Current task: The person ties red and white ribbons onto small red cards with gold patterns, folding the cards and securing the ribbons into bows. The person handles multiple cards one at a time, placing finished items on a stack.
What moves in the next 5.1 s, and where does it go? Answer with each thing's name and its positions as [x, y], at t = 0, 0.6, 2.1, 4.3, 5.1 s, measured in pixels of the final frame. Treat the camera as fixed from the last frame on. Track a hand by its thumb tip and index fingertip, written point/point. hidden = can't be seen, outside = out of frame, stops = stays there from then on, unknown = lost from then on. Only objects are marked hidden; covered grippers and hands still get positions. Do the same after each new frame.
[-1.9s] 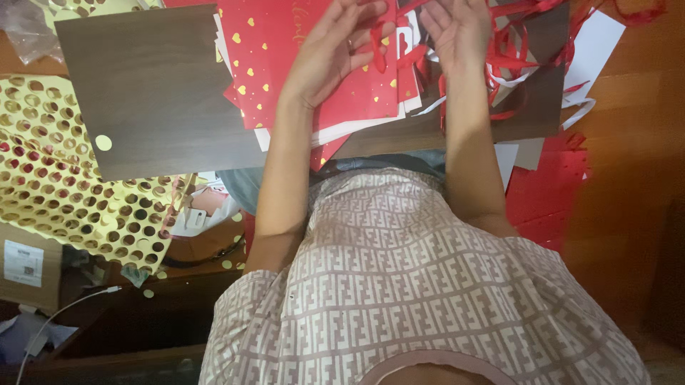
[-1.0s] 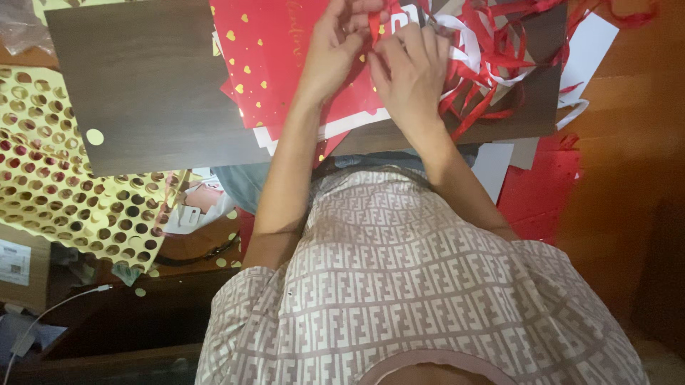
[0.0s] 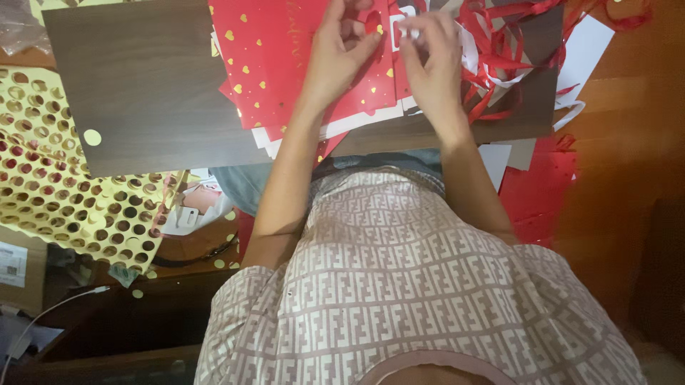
red ribbon handle: [375, 19] [379, 24] hidden [399, 24] [395, 23]
left hand: [379, 35]/outside [387, 49]/outside [398, 63]/[400, 16] [378, 38]/[375, 9] [392, 51]/[383, 11]
right hand: [408, 39]/[408, 26] outside [373, 90]/[372, 72] [419, 4]/outside [406, 33]/[410, 15]

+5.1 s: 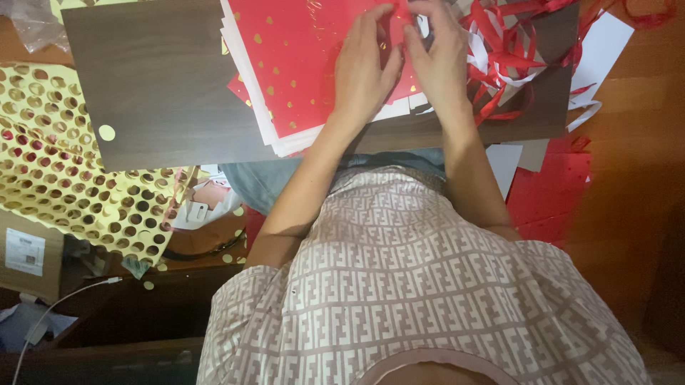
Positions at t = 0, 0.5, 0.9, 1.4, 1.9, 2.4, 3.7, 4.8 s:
red ribbon handle: [400, 19] [425, 29] [429, 27] [414, 32] [409, 31] [379, 19] [400, 42] [377, 25]
left hand: [397, 47]/[387, 7] [406, 48]/[391, 35] [395, 48]/[393, 49] [367, 32]/[373, 31] [360, 26]/[367, 25] [360, 23]/[366, 23] [389, 36]/[396, 37] outside
right hand: [411, 29]/[416, 11] [457, 7]/[444, 15] [465, 6]/[457, 23] [441, 21]/[444, 24] [434, 25]/[443, 18] [428, 28]/[449, 5] [427, 38]/[425, 10] [426, 17]/[427, 15]

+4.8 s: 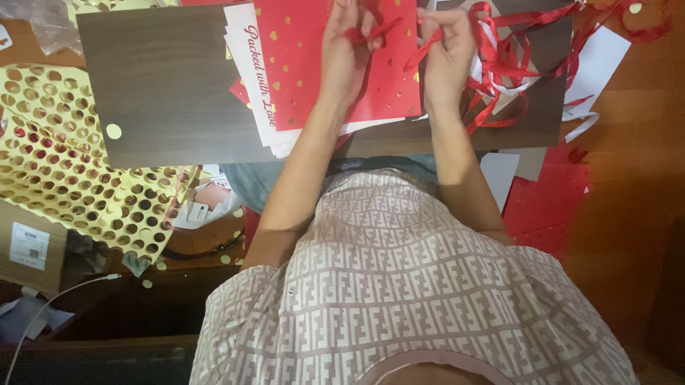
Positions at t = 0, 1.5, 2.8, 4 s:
red ribbon handle: [380, 31] [444, 49] [417, 40] [410, 36]
left hand: outside/[360, 3] [410, 36]/[407, 27] [381, 22]/[384, 9] [381, 19]/[381, 12]
right hand: [428, 24]/[429, 23] [434, 29]/[445, 9] [406, 27]/[405, 14] [403, 29]/[399, 12]

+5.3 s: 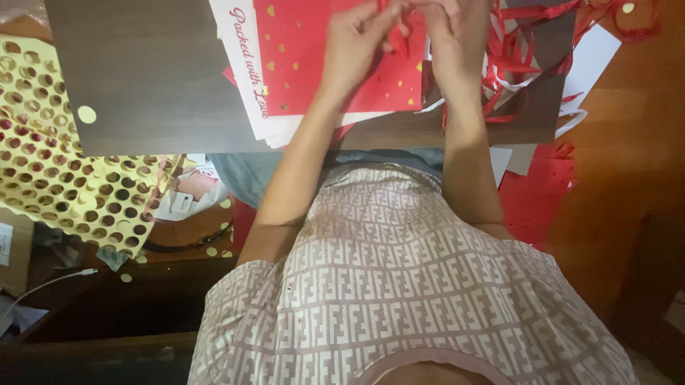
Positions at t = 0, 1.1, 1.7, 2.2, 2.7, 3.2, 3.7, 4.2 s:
red ribbon handle: [396, 32] [378, 22] [378, 46] [379, 65] [372, 62] [373, 60] [363, 67] [382, 67]
left hand: [395, 9]/[404, 16] [362, 1]/[367, 8] [400, 36]/outside [383, 7]/[397, 8] [381, 7]/[390, 8] [389, 9]/[395, 3] outside/[378, 16] [399, 14]/[398, 25]
right hand: [429, 7]/outside [387, 38]/[389, 26] [411, 14]/[405, 16] [392, 40]/[398, 51] [421, 22]/[424, 15] [423, 25]/outside [418, 26]/outside [416, 27]/outside

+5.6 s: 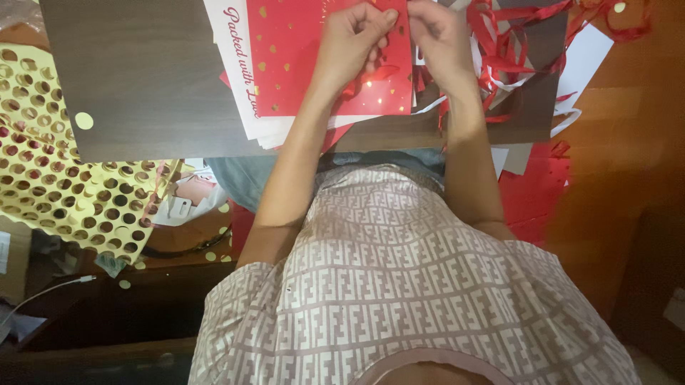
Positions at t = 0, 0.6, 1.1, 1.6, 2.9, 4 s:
red Valentine gift bag with gold hearts: [321, 41] [330, 39] [334, 39] [334, 32] [304, 37] [331, 46]
red ribbon handle: [369, 77] [364, 31] [404, 30] [417, 41] hidden hidden
left hand: [392, 13]/[386, 33] outside/[360, 0] [383, 9]/outside [421, 38]/outside [379, 29]/outside [391, 70]/[423, 27]
right hand: [411, 21]/[401, 10] [424, 20]/[425, 12] outside outside [413, 47]/[410, 19] [431, 73]/[428, 51]

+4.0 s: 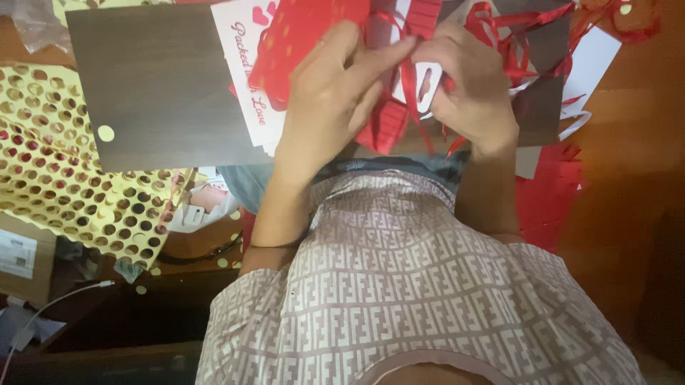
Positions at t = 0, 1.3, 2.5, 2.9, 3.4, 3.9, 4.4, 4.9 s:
red Valentine gift bag with gold hearts: [326, 53] [324, 25] [311, 9] [310, 11] [305, 18] stops
left hand: [383, 73]/[410, 31] outside [412, 44]/[389, 13] [409, 38]/outside [401, 51]/outside [398, 44]/outside [393, 45]/[374, 1] [393, 52]/outside
right hand: [426, 76]/[422, 55] [385, 88]/[376, 79] [406, 47]/[397, 34] [405, 64]/[387, 51] [465, 44]/[466, 37] [421, 63]/[430, 29] [423, 43]/[429, 22] [391, 35]/[395, 4]

